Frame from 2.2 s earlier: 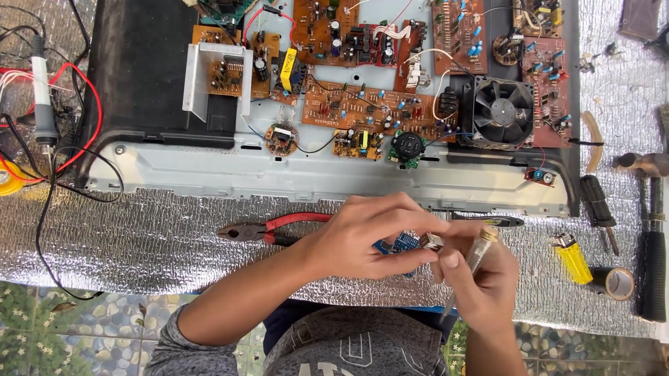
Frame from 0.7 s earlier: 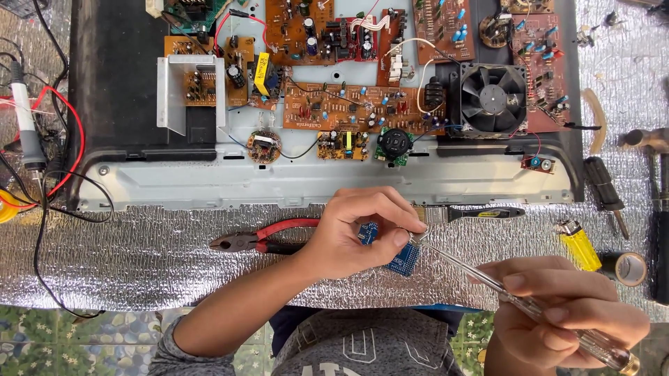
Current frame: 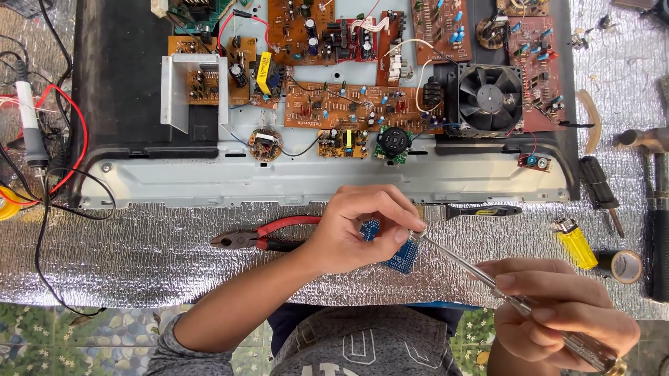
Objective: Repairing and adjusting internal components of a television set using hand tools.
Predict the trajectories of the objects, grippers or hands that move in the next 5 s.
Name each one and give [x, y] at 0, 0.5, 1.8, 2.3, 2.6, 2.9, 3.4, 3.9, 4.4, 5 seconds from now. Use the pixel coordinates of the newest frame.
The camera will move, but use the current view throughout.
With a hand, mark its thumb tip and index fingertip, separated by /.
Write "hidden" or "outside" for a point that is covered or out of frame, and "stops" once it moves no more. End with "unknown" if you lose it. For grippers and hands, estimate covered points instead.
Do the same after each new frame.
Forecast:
clear-handled tester screwdriver with brass cap: [522, 306] [518, 313] [508, 320] [508, 318] [511, 314] [560, 308] [475, 266] [461, 258] [467, 272] [479, 282]
small silver metal connector: [415, 234] [416, 238] [420, 242] [419, 241] [420, 240] [428, 249] [434, 255] [429, 253] [427, 265] [436, 264]
left hand: [408, 237]/[415, 230] [409, 239]/[415, 233] [412, 242]/[418, 237] [411, 241]/[415, 236] [411, 243]/[417, 236] [411, 254]/[422, 232] [420, 273]/[425, 242] [423, 260]/[423, 241] [422, 263]/[428, 253] [426, 269]/[431, 249]
right hand: [532, 298]/[560, 312] [519, 301]/[551, 321] [502, 307]/[544, 326] [500, 311]/[549, 331] [509, 304]/[554, 328] [531, 276]/[542, 289] [449, 261]/[447, 251] [448, 255]/[432, 241] [435, 268]/[431, 262] [439, 269]/[448, 256]

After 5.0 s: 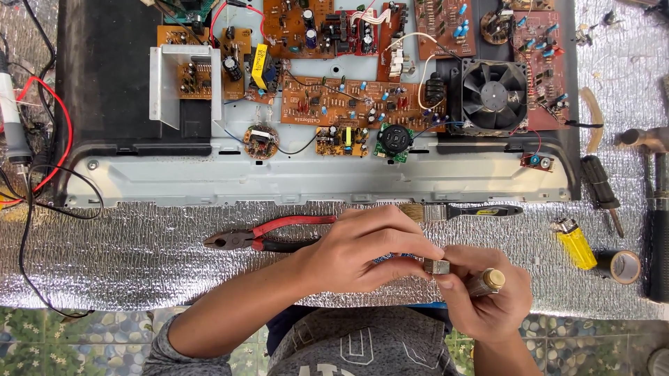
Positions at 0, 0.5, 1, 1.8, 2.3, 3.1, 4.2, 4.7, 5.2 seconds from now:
clear-handled tester screwdriver with brass cap: [480, 285] [477, 282] [480, 275] [457, 268] [455, 281] [465, 276] [468, 269] [462, 245] [468, 238]
small silver metal connector: [437, 267] [437, 262] [440, 254] [420, 245] [413, 261] [421, 268] [424, 249] [417, 227] [420, 220]
left hand: [427, 273]/[433, 253] [427, 281]/[430, 250] [429, 260]/[426, 232] [413, 244]/[413, 229] [407, 261]/[410, 255] [425, 291]/[425, 258] [408, 256]/[410, 248] [402, 242]/[403, 222] [399, 234]/[400, 213]
right hand: [440, 272]/[449, 258] [438, 265]/[452, 249] [441, 255]/[457, 240] [422, 253]/[426, 241] [415, 269]/[417, 257] [432, 269]/[429, 257] [425, 254]/[436, 238] [420, 241]/[429, 229] [423, 235]/[434, 223]

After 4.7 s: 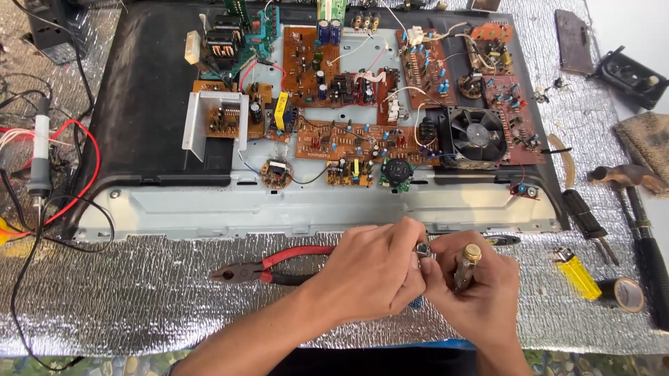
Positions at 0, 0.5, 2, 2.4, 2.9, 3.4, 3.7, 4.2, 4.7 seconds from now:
clear-handled tester screwdriver with brass cap: [465, 268] [470, 260] [477, 285] [475, 286] [471, 286] [473, 283] [479, 276] [479, 276] [485, 279]
small silver metal connector: [422, 250] [424, 243] [441, 267] [439, 268] [435, 267] [433, 266] [445, 262] [442, 264] [441, 259]
left hand: [411, 261]/[411, 240] [407, 253]/[407, 232] [422, 253]/[428, 249] [429, 257]/[431, 251] [433, 261]/[434, 257] [422, 256]/[436, 256] [431, 264]/[441, 255] [441, 270]/[437, 242] [434, 270]/[436, 249]
right hand: [425, 268]/[432, 254] [427, 261]/[436, 249] [441, 270]/[455, 254] [437, 269]/[449, 255] [429, 270]/[442, 261] [431, 273]/[443, 254] [454, 265]/[453, 248] [449, 266]/[452, 248] [449, 265]/[458, 250]

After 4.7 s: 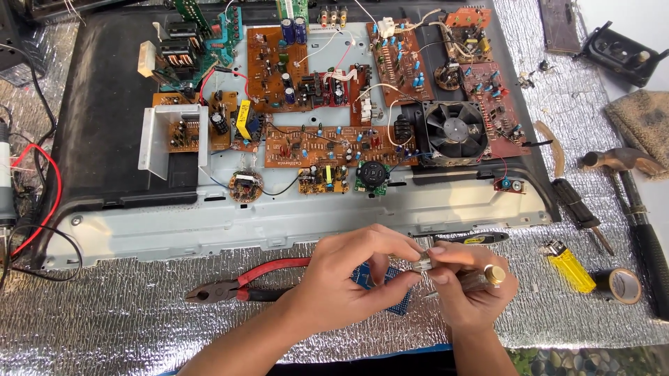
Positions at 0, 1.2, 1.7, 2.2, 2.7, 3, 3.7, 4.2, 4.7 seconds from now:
clear-handled tester screwdriver with brass cap: [473, 282] [475, 265] [445, 281] [406, 297] [390, 312] [384, 306] [356, 287] [347, 279] [345, 276]
small silver metal connector: [422, 264] hidden hidden [295, 311] [292, 318] [285, 321] [264, 322] [255, 305] [261, 304]
left hand: [413, 278]/[411, 256] [365, 223]/[350, 238] [316, 330]/[324, 315] [306, 326]/[280, 313] [298, 329]/[278, 311] [303, 331]/[285, 317] [281, 334]/[266, 325] [275, 319]/[256, 293] [275, 308]/[263, 296]
right hand: [434, 269]/[442, 252] [536, 295]/[500, 263] [458, 273]/[477, 281] [454, 305]/[439, 291] [428, 319]/[404, 297] [417, 305]/[397, 292] [359, 298]/[368, 277] [350, 290]/[359, 267] [358, 283]/[364, 272]

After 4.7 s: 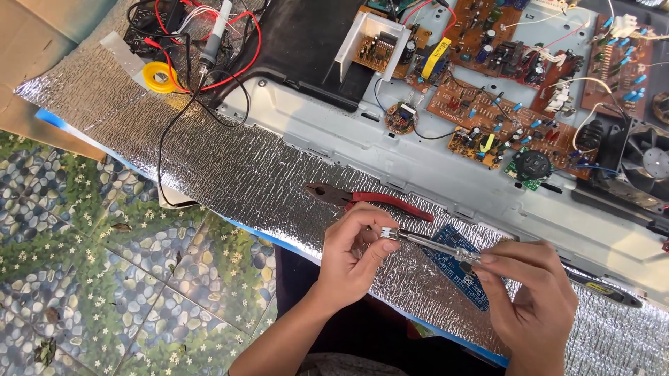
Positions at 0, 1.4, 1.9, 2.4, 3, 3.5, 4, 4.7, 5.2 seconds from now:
clear-handled tester screwdriver with brass cap: [465, 256] [408, 244] [367, 228] [370, 221] [359, 222] [357, 229] [351, 242] [350, 247] [336, 256]
small silver metal connector: [389, 233] [319, 240] [286, 217] [298, 211] [291, 211] [294, 211] [291, 214] [290, 215] [288, 219]
left hand: [399, 243]/[394, 228] [321, 239]/[323, 245] [289, 217]/[291, 221] [301, 215]/[299, 210] [291, 206]/[294, 209] [292, 207]/[299, 213] [291, 210]/[297, 212] [289, 211]/[296, 215] [281, 214]/[294, 218]
right hand: [474, 269]/[491, 261] [421, 240]/[433, 258] [373, 247]/[376, 228] [383, 226]/[385, 230] [359, 238]/[370, 223] [363, 249]/[370, 225] [356, 262]/[364, 239] [360, 270]/[364, 243] [348, 277]/[346, 249]

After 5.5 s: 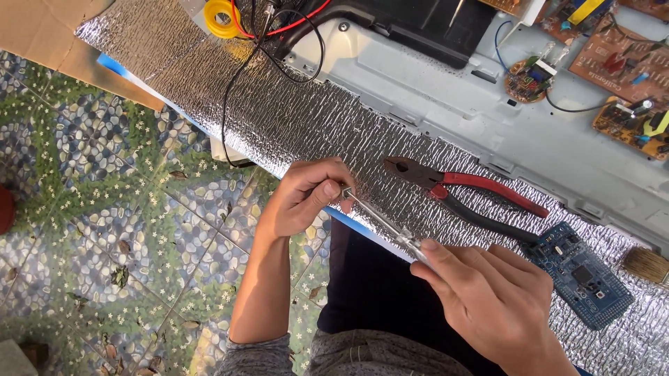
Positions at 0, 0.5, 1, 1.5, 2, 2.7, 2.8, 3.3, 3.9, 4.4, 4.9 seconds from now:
clear-handled tester screwdriver with brass cap: [410, 242] [408, 253] [405, 252] [406, 253] [406, 251] [438, 241] [434, 244] [430, 240] [488, 254] [537, 273] [544, 277]
small silver metal connector: [346, 192] [346, 194] [349, 198] [351, 199] [354, 199] [370, 203] [369, 203] [368, 193] hidden hidden hidden
left hand: [340, 187]/[355, 194] [343, 188]/[354, 195] [346, 193]/[355, 199] [350, 194]/[356, 200] [352, 193]/[358, 198] [368, 198]/[366, 204] [369, 198]/[367, 203] [368, 190]/[367, 197] [376, 196]/[357, 204] [341, 166]/[344, 169] [346, 192]/[365, 180]
right hand: [420, 259]/[432, 238] [420, 274]/[430, 246] [415, 273]/[421, 240] [415, 273]/[421, 242] [416, 274]/[425, 243] [438, 269]/[448, 248] [434, 265]/[446, 244] [435, 260]/[454, 246] [488, 265]/[515, 254] [539, 285]/[569, 282] [555, 292]/[579, 286]

